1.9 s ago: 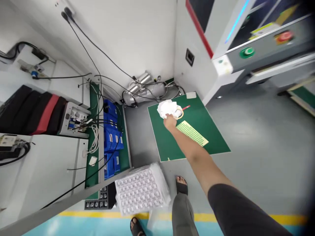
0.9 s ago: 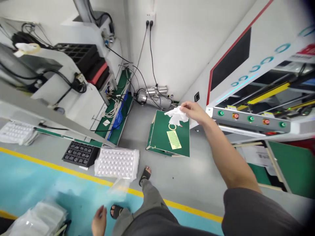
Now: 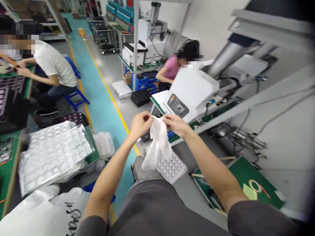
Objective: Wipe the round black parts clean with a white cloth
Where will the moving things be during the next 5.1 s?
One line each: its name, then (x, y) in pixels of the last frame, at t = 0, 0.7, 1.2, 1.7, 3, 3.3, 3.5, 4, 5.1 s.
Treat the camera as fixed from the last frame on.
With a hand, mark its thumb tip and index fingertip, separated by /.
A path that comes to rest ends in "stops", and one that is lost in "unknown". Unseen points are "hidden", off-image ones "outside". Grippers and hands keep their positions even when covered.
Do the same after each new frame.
large white cloth: (158, 143) (101, 79) (86, 60) (79, 53) (60, 31) (47, 26) (37, 23) (19, 19) (34, 52)
left hand: (151, 118)/(151, 120) (84, 67)/(85, 67) (71, 49)/(73, 50) (64, 39)/(65, 40) (55, 28)/(55, 28) unknown
right hand: (161, 118)/(163, 120) (108, 70)/(108, 73) (93, 47)/(94, 50) (84, 42)/(84, 42) (58, 30)/(58, 31) (42, 20)/(43, 22) (32, 16)/(34, 18) (16, 9)/(19, 13) (37, 54)/(37, 55)

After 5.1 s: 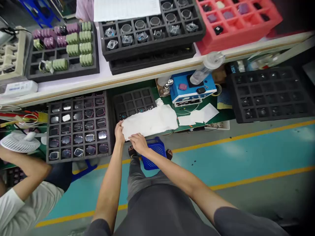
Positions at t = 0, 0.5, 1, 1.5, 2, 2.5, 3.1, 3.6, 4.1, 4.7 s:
large white cloth: (150, 122) (149, 124) (149, 123) (152, 124) (153, 104) (95, 121) (66, 150) (66, 147) (77, 142) (75, 144)
left hand: (124, 126)/(123, 122) (127, 137)/(127, 137) (124, 135)/(123, 136) (123, 129)/(119, 125) (85, 114)/(85, 115) (11, 130)/(17, 133) (28, 177)/(32, 176) (42, 157)/(41, 153) (53, 162)/(57, 161) (48, 160)/(51, 155)
right hand: (131, 140)/(127, 139) (142, 143)/(138, 139) (170, 129)/(172, 125) (183, 110)/(183, 110) (208, 70)/(205, 77) (140, 81)/(143, 87) (112, 139)/(116, 138) (114, 127)/(113, 118) (114, 132)/(112, 133) (107, 132)/(105, 130)

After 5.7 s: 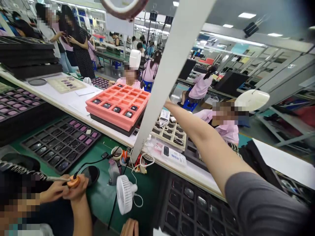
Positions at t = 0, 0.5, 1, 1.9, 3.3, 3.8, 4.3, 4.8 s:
large white cloth: (160, 233) (160, 233) (160, 233) (160, 233) (197, 233) outside outside outside
teal-handled cutter: hidden hidden (173, 93) outside outside outside outside outside
left hand: (125, 207)/(122, 200) (86, 181)/(85, 174) (124, 196)/(123, 188) outside outside outside outside outside

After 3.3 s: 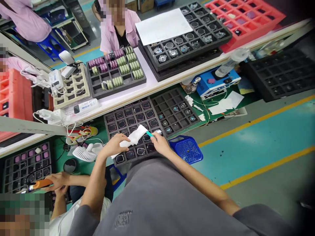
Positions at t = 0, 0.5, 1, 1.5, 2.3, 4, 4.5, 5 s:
large white cloth: (132, 138) (135, 137) (138, 141) (142, 154) (146, 162) (144, 137) (137, 136) (137, 133)
teal-handled cutter: (150, 134) (152, 136) (158, 141) (163, 152) (173, 158) (156, 105) (153, 110) (146, 131)
left hand: (131, 143)/(131, 140) (146, 133)/(143, 135) (151, 138)/(146, 141) (159, 151)/(151, 157) (168, 159)/(157, 164) (147, 132)/(146, 127) (137, 124)/(137, 123) (138, 137)/(138, 136)
right hand: (152, 137)/(150, 138) (153, 139)/(152, 140) (158, 143)/(157, 144) (164, 153)/(159, 148) (173, 159)/(167, 154) (145, 110)/(149, 115) (152, 112)/(153, 114) (147, 132)/(147, 132)

